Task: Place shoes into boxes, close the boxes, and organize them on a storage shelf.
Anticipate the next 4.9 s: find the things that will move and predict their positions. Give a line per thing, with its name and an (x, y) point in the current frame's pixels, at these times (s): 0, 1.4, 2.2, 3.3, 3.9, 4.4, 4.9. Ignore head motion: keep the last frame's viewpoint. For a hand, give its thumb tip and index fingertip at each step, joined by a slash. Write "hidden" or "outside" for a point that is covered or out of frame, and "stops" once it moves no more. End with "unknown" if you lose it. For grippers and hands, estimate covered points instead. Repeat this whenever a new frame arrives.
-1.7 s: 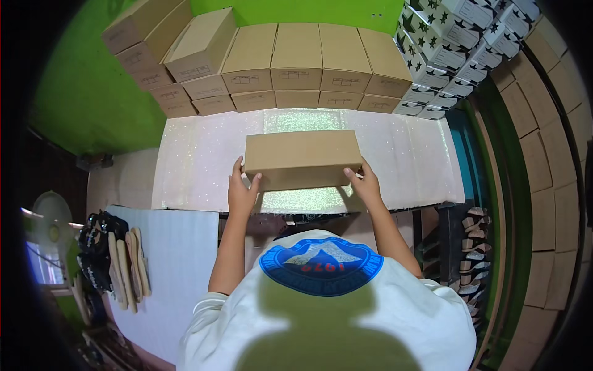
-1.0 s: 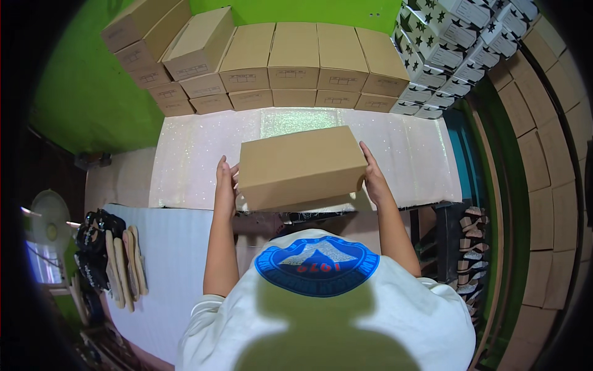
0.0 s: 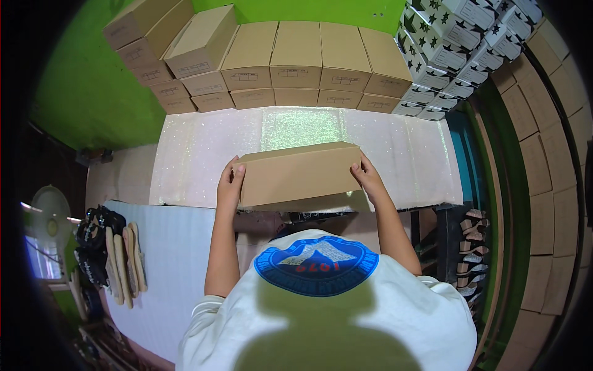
brown cardboard shoebox: (299, 173) (292, 145) (304, 149) (279, 153) (302, 151) (301, 156) (296, 160)
left hand: (242, 165)/(237, 156) (256, 170)/(234, 141) (334, 215)/(323, 162) (290, 184)/(272, 162) (274, 176)/(257, 156) (283, 188)/(265, 161) (260, 175)/(242, 162)
right hand: (350, 163)/(353, 146) (346, 161)/(349, 144) (346, 160)/(345, 148) (336, 180)/(337, 173) (318, 200)/(320, 178) (322, 153)/(329, 130) (321, 173)/(334, 153)

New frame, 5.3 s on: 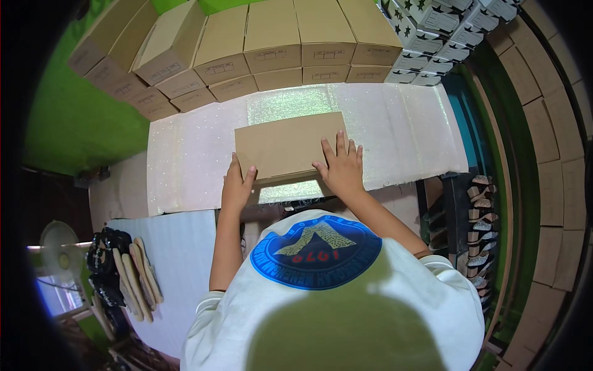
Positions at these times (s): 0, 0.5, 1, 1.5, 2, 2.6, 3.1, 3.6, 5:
brown cardboard shoebox: (289, 147) (288, 151) (292, 144) (287, 138) stops
left hand: (253, 166)/(232, 153) (221, 149)/(234, 144) (259, 135)/(237, 118) (264, 151)/(249, 126) (244, 150)/(244, 126) (244, 158)/(232, 129) (237, 155)/(229, 131) (239, 153)/(232, 132) (266, 177)/(263, 172)
right hand: (317, 163)/(325, 138) (323, 155)/(335, 126) (322, 131)/(331, 100) (325, 139)/(321, 110) (331, 131)/(319, 106) (342, 124)/(343, 108) (339, 129)/(340, 111) (336, 131)/(338, 113) (320, 167)/(325, 165)

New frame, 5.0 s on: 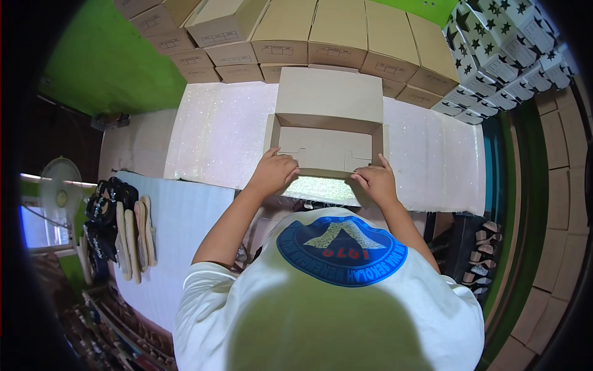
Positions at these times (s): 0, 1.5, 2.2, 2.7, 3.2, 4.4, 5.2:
left hand: (297, 172)/(295, 166) (298, 180)/(289, 156) (291, 269)/(290, 249) (286, 309)/(283, 295) (254, 327)/(253, 316) (120, 263)/(114, 255) (105, 225)/(94, 200)
right hand: (353, 176)/(358, 175) (357, 186)/(361, 169) (324, 271)/(327, 254) (315, 304)/(316, 290) (281, 324)/(280, 313) (160, 290)/(150, 280) (129, 249)/(106, 227)

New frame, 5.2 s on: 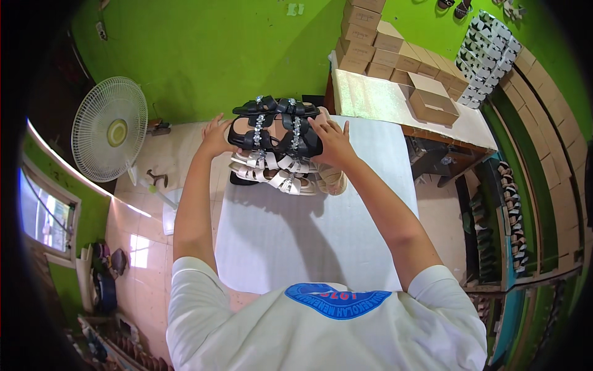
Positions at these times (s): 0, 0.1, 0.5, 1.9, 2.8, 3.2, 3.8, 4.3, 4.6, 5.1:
pair of black jeweled sandals: (275, 135) (276, 135) (316, 145) (471, 161) (448, 105) (433, 105) stops
left hand: (238, 154)/(232, 119) (238, 154)/(232, 118) (265, 162)/(260, 116) (443, 168)/(446, 140) (425, 114)/(421, 93) (416, 116)/(405, 98) (417, 118)/(411, 97) (429, 120)/(413, 97) (422, 115)/(413, 99) (418, 109)/(409, 96)
right hand: (316, 161)/(311, 119) (316, 161)/(312, 120) (357, 178)/(364, 137) (480, 186)/(487, 160) (463, 122)/(461, 99) (450, 118)/(444, 97) (447, 124)/(443, 104) (448, 127)/(450, 111) (448, 122)/(449, 111) (447, 122)/(446, 109)

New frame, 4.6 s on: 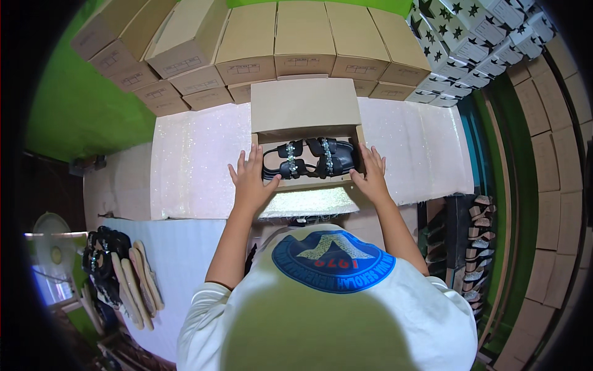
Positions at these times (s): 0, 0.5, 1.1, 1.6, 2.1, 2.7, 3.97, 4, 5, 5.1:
brown cardboard shoebox: (308, 142) (308, 139) (308, 140) (312, 157) (309, 156) (308, 157) (305, 127) (304, 127) (309, 150) (308, 151)
left hand: (278, 178)/(259, 145) (272, 164)/(256, 138) (235, 89)/(243, 94) (290, 155)/(283, 145) (314, 193)/(307, 162) (272, 190)/(254, 165) (282, 128)/(263, 107) (283, 129)/(263, 106) (277, 187)/(269, 139) (276, 187)/(270, 139)
right hand: (350, 172)/(360, 144) (351, 170)/(354, 139) (339, 125)/(341, 98) (336, 152)/(332, 143) (318, 188)/(312, 167) (346, 183)/(352, 153) (331, 119)/(338, 95) (330, 122)/(337, 94) (352, 169)/(335, 138) (352, 168)/(335, 139)

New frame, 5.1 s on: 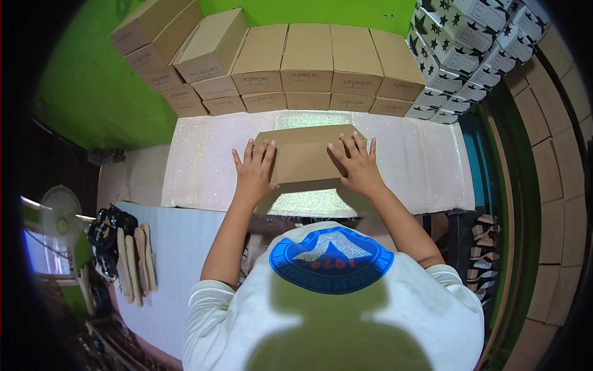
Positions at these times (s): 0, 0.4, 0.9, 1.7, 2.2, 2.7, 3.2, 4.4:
brown cardboard shoebox: (306, 156) (309, 164) (320, 192) (359, 281) (411, 345) outside hidden hidden
left hand: (275, 187)/(272, 142) (277, 194)/(276, 158) (283, 220)/(286, 194) (311, 297)/(321, 292) (357, 355)/(377, 365) outside unknown
right hand: (346, 175)/(330, 146) (347, 184)/(331, 161) unknown

